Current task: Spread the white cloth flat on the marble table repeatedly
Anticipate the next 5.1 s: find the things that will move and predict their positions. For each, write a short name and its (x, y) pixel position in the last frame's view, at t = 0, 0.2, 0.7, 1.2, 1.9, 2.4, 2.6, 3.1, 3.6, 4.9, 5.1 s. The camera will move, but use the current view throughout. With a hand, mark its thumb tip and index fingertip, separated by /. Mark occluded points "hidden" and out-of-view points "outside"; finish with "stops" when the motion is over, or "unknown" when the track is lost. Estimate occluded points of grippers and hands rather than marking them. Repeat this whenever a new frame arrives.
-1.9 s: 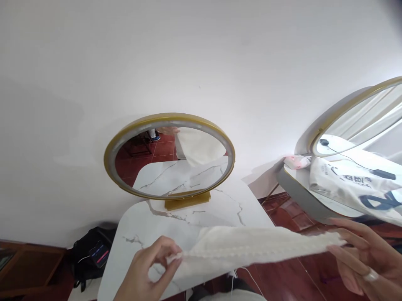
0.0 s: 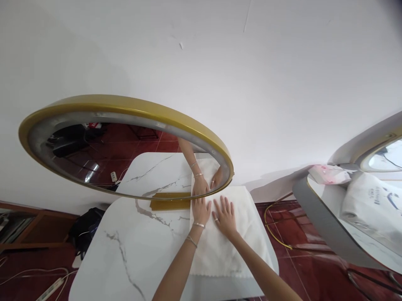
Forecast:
white cloth: (226, 232) (224, 218) (222, 216) (230, 247) (231, 213) (239, 252) (239, 252) (205, 260) (171, 251) (170, 260) (182, 259)
left hand: (209, 201)/(205, 193) (208, 192)/(207, 189) (206, 193)/(205, 191) (209, 224)/(211, 211) (222, 201)/(225, 193) (237, 275)/(235, 251) (228, 242)/(226, 225) (194, 243)/(193, 227) (172, 228)/(171, 213) (168, 278)/(163, 257) (178, 278)/(173, 253)
right hand: (214, 211)/(213, 200) (213, 204)/(213, 194) (209, 194)/(208, 189) (239, 237)/(242, 221) (233, 191)/(235, 182) (247, 268)/(251, 246) (247, 256)/(251, 236) (209, 248)/(212, 231) (176, 231)/(180, 215) (179, 253)/(177, 238) (188, 255)/(188, 239)

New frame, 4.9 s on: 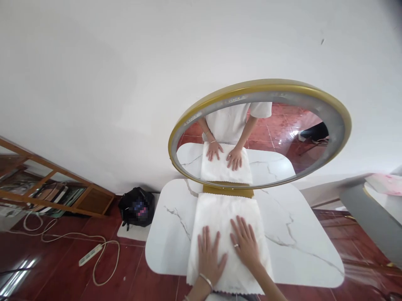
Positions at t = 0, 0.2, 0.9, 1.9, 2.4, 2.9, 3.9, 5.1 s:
white cloth: (226, 239) (238, 240) (192, 233) (177, 222) (196, 240) (197, 234) (268, 252) (333, 197)
left hand: (223, 254)/(219, 235) (234, 255)/(230, 233) (187, 223)/(185, 210) (172, 204)/(170, 194) (191, 234)/(189, 218) (190, 226)/(190, 211) (233, 215)/(227, 202) (304, 115)/(305, 118)
right hand: (233, 235)/(233, 220) (243, 237)/(244, 223) (199, 222)/(202, 208) (180, 208)/(178, 200) (196, 242)/(195, 224) (194, 232)/(195, 217) (262, 254)/(263, 235) (387, 190)/(379, 179)

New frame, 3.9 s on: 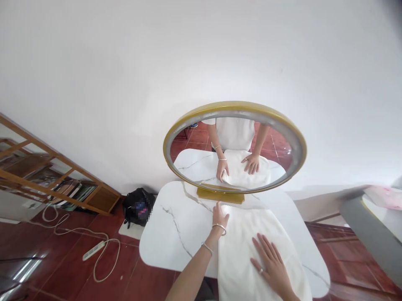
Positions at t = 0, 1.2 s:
white cloth: (256, 255) (285, 193)
left hand: (226, 217)/(221, 205) (247, 128)/(254, 130)
right hand: (251, 257)/(252, 238) (340, 192)/(340, 184)

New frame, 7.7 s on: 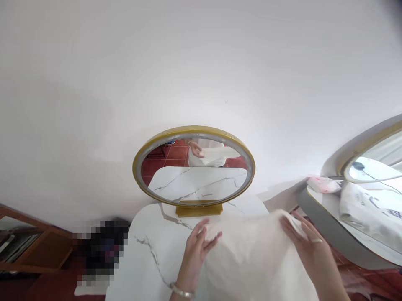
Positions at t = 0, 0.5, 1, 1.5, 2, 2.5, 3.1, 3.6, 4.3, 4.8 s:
white cloth: (254, 259) (254, 255) (254, 252) (248, 249) (245, 236) (240, 234) (251, 224) (254, 241) (251, 229) (255, 248)
left hand: (205, 227)/(207, 221) (229, 246)/(230, 243) (224, 220)/(227, 215) (229, 225)/(223, 211) (229, 216)/(225, 204) (231, 217)/(222, 204) (243, 208)/(239, 199) (251, 224)/(249, 211) (253, 215)/(250, 204) (242, 250)/(241, 234)
right hand: (304, 225)/(296, 216) (270, 261)/(270, 254) (267, 262)/(265, 248) (247, 236)/(249, 224) (243, 219)/(243, 209) (240, 218)/(239, 209) (250, 209)/(254, 201) (265, 251)/(268, 235) (263, 236)/(267, 222) (266, 260)/(269, 244)

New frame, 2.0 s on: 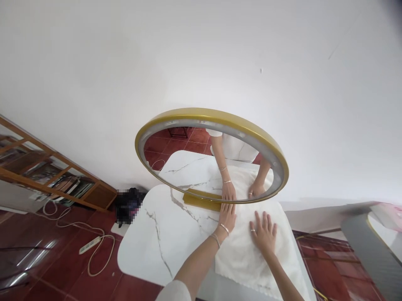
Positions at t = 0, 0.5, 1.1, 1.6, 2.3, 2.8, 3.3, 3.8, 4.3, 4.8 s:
white cloth: (251, 242) (246, 238) (262, 232) (260, 252) (260, 238) (260, 260) (255, 256) (217, 254) (223, 255) (195, 247)
left hand: (237, 215)/(235, 202) (240, 218)/(233, 201) (256, 212)/(254, 200) (262, 233)/(264, 218) (268, 223)/(267, 209) (244, 256)/(247, 240) (242, 256)/(241, 239) (208, 236)/(207, 222) (226, 232)/(226, 215) (198, 222)/(200, 208)
right hand: (253, 224)/(257, 213) (250, 222)/(251, 211) (266, 216)/(273, 207) (272, 268)/(281, 252) (274, 251)/(284, 238) (270, 277)/(279, 262) (264, 262)/(274, 245) (224, 255)/(235, 240) (232, 260)/(244, 246) (201, 250)/(206, 236)

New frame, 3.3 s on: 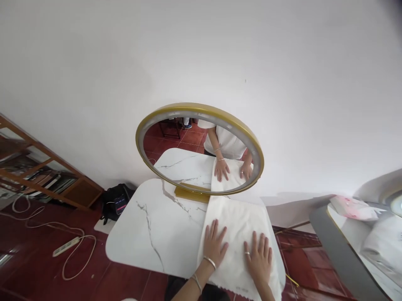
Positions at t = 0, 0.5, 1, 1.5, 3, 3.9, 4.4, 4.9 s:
white cloth: (237, 242) (204, 242) (210, 243) (184, 237) (149, 217) (176, 236) (174, 232) (163, 231)
left hand: (226, 243)/(226, 228) (196, 227)/(196, 214) (213, 223)/(214, 208) (188, 215)/(190, 202) (153, 195)/(154, 186) (165, 242)/(168, 227) (161, 238)/(166, 225) (152, 238)/(156, 225)
right hand: (245, 247)/(254, 233) (211, 242)/(220, 229) (217, 247)/(228, 233) (189, 240)/(194, 225) (152, 208)/(154, 200) (174, 243)/(180, 226) (170, 238)/(177, 222) (161, 236)/(164, 220)

